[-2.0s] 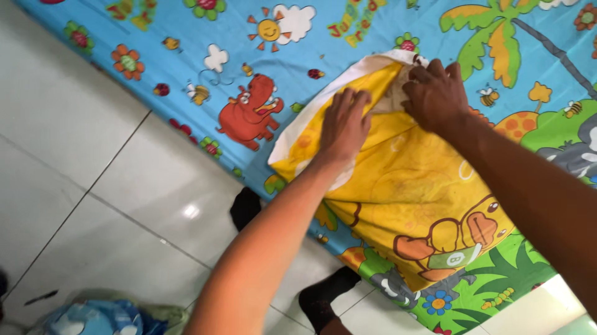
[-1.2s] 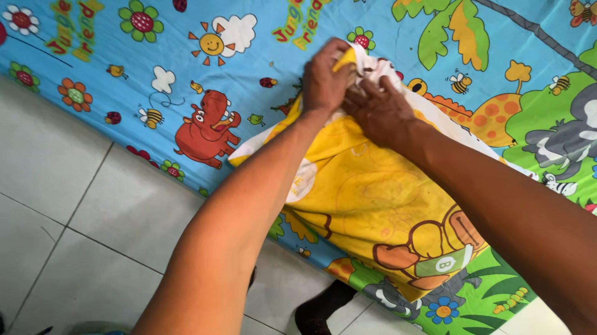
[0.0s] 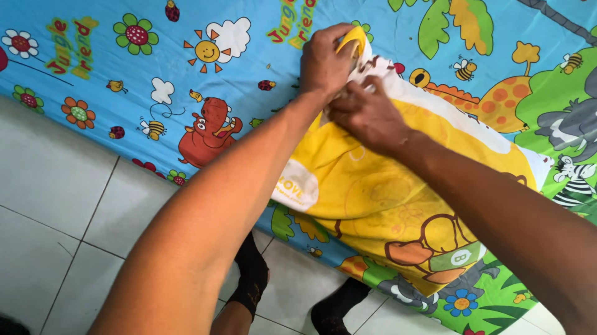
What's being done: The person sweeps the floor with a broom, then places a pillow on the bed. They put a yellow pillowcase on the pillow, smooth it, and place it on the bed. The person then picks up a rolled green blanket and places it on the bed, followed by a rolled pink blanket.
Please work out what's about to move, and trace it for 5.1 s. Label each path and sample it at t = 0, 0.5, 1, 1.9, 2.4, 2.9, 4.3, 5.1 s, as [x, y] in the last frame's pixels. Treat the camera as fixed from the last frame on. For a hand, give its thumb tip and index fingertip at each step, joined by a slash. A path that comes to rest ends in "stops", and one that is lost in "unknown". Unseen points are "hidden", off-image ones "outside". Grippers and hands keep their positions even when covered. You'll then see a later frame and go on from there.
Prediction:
pillow in yellow duck pillowcase: [406, 172] [404, 170] [389, 172] [374, 169] [381, 168] [378, 165] [403, 172] [399, 165]
left hand: [358, 38]/[356, 25] [299, 141]/[288, 129] [267, 196]/[265, 188] [248, 189]/[236, 171] [257, 198]/[252, 195] [243, 201]/[237, 194] [465, 247]/[489, 221] [339, 154]/[340, 110]
right hand: [344, 123]/[334, 115] [381, 98]/[378, 77] [387, 52]/[379, 32] [354, 65]/[339, 55] [371, 45]/[335, 46] [379, 14]/[377, 0] [408, 216]/[435, 203] [432, 183]/[473, 157]

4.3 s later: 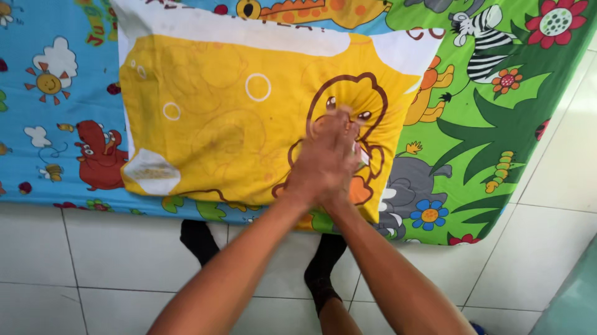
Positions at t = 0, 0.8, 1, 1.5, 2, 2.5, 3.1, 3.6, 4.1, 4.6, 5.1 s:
pillow in yellow duck pillowcase: [266, 112] [265, 107] [260, 107] [267, 107] [268, 111] [276, 110] [6, 30] hidden hidden hidden hidden
left hand: [354, 159]/[358, 121] [205, 123]/[179, 80] [166, 94]/[135, 53] [258, 91]/[250, 47] [282, 181]/[283, 148] [170, 206]/[156, 171] [115, 113]/[92, 122] unknown
right hand: [311, 152]/[327, 127] [309, 109]/[334, 64] [355, 78]/[397, 48] [302, 112]/[323, 73] [304, 176]/[322, 155] [365, 152]/[373, 150] [86, 307]/[131, 154] unknown

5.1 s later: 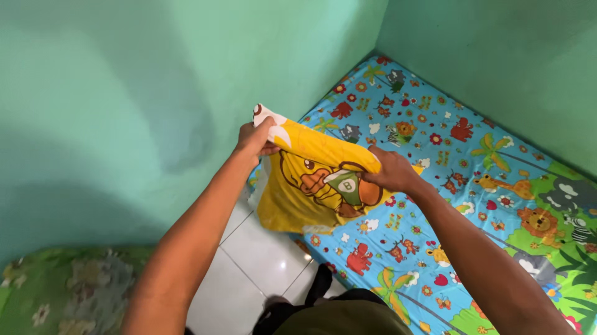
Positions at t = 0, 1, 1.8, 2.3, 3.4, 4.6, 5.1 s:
pillow in yellow duck pillowcase: [317, 177] [341, 93] [395, 37] [374, 79] [372, 76] [376, 81] [376, 81]
left hand: [274, 120]/[275, 127] [314, 32]/[313, 42] [368, 14]/[366, 18] [329, 90]/[323, 86] [345, 89]/[347, 81] [377, 3]/outside outside
right hand: [358, 176]/[366, 159] [372, 83]/[382, 68] [416, 40]/[424, 28] [370, 101]/[370, 92] [369, 97]/[377, 87] [404, 18]/[420, 0] [400, 15]/outside

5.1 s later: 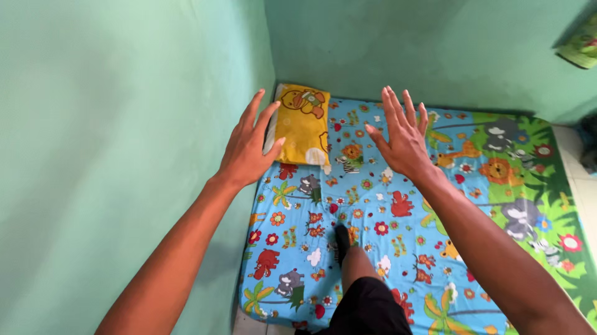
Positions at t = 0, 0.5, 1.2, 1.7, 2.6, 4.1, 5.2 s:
left hand: [282, 142]/[276, 102] [421, 207]/[441, 162] outside outside unknown
right hand: [368, 130]/[386, 91] [557, 241]/outside outside unknown

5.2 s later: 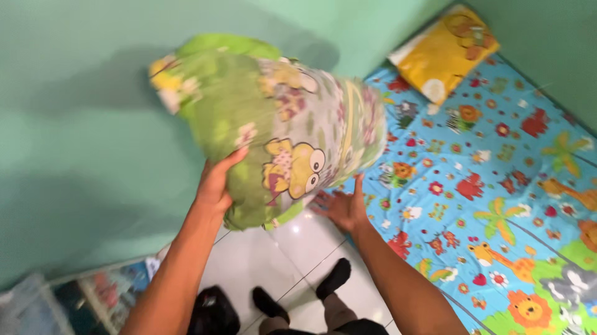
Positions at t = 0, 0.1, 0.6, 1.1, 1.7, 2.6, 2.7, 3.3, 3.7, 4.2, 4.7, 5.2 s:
green frog-print pillow: [280, 130] [301, 126] [373, 119] [347, 133] [349, 130] [346, 124] stops
left hand: [247, 152]/[244, 132] [265, 151]/[261, 130] [316, 176]/[317, 172] [316, 170]/[312, 169] [300, 157]/[295, 158] [344, 114]/[345, 110] [351, 109]/[354, 101] [240, 209]/[226, 180] outside outside outside outside
right hand: [362, 176]/[325, 186] [389, 152]/[347, 151] [412, 137]/[395, 133] [391, 134]/[388, 139] [359, 134]/[364, 136] [396, 116]/[402, 99] [400, 117]/[407, 96] [320, 171]/[313, 125] [205, 306]/[162, 281] outside outside outside

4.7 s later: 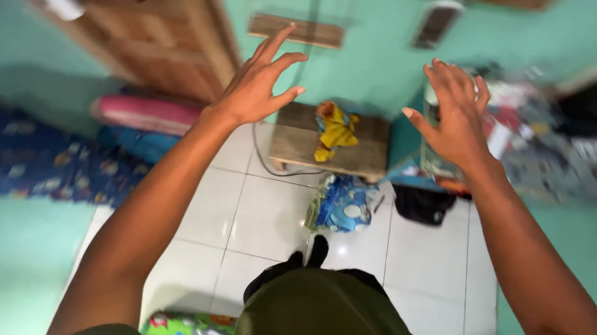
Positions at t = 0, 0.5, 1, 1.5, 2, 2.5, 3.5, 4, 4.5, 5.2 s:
pink striped bolster: [149, 114] [149, 114] [149, 114] [149, 114] [144, 113] [147, 113] [193, 112] [263, 145] [287, 164] [292, 159]
left hand: [300, 92]/[304, 59] [137, 131]/[120, 107] [53, 139]/[41, 125] [89, 122]/[79, 114] [116, 124]/[110, 121] [109, 130]/[105, 127] [171, 120]/[165, 82] [251, 143]/[252, 128] [273, 159]/[279, 145] [280, 157]/[283, 143]
right hand: [406, 113]/[428, 68] [235, 71]/[223, 31] [117, 80]/[103, 53] [152, 118]/[155, 107] [130, 118]/[130, 94] [137, 112]/[141, 101] [209, 126]/[217, 115] [312, 150]/[307, 156] [333, 151]/[351, 139] [328, 152]/[336, 146]

